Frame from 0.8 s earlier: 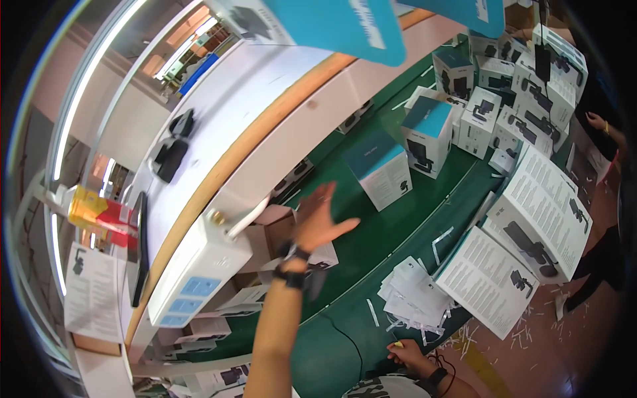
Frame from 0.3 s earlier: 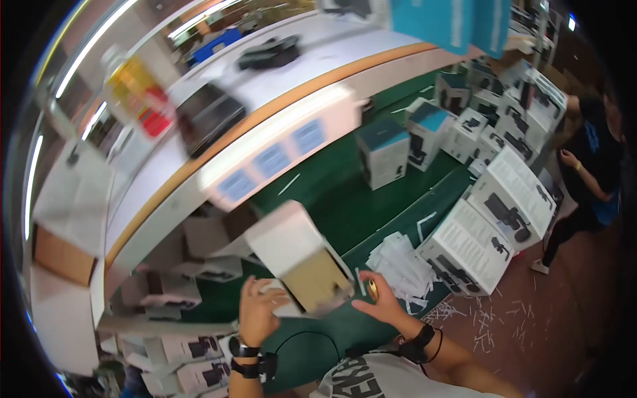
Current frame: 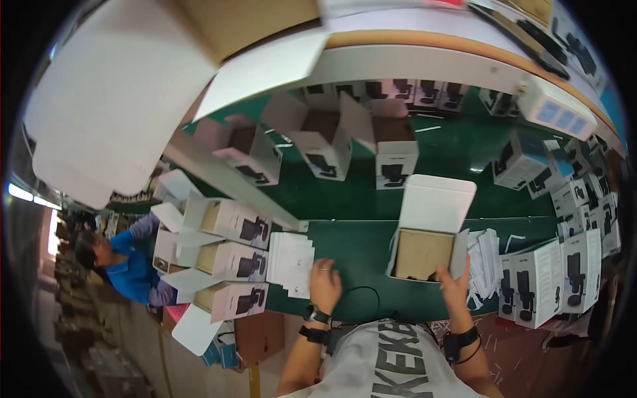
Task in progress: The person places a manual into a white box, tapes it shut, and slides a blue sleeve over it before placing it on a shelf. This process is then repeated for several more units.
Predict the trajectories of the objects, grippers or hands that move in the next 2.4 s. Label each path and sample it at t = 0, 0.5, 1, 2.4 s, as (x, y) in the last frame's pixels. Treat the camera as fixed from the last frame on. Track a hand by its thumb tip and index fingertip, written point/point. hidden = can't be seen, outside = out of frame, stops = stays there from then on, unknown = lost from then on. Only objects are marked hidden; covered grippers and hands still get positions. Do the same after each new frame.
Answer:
white product box with hinged lid: (426, 249) (413, 256) stops
white paper manual: (296, 265) (277, 261) (376, 242) hidden
left hand: (334, 272)/(328, 260) (278, 271)/(269, 272) (375, 254)/(367, 233) unknown
right hand: (440, 269)/(455, 250) (432, 275)/(448, 259) (427, 277)/(443, 258) (446, 250)/(451, 248)

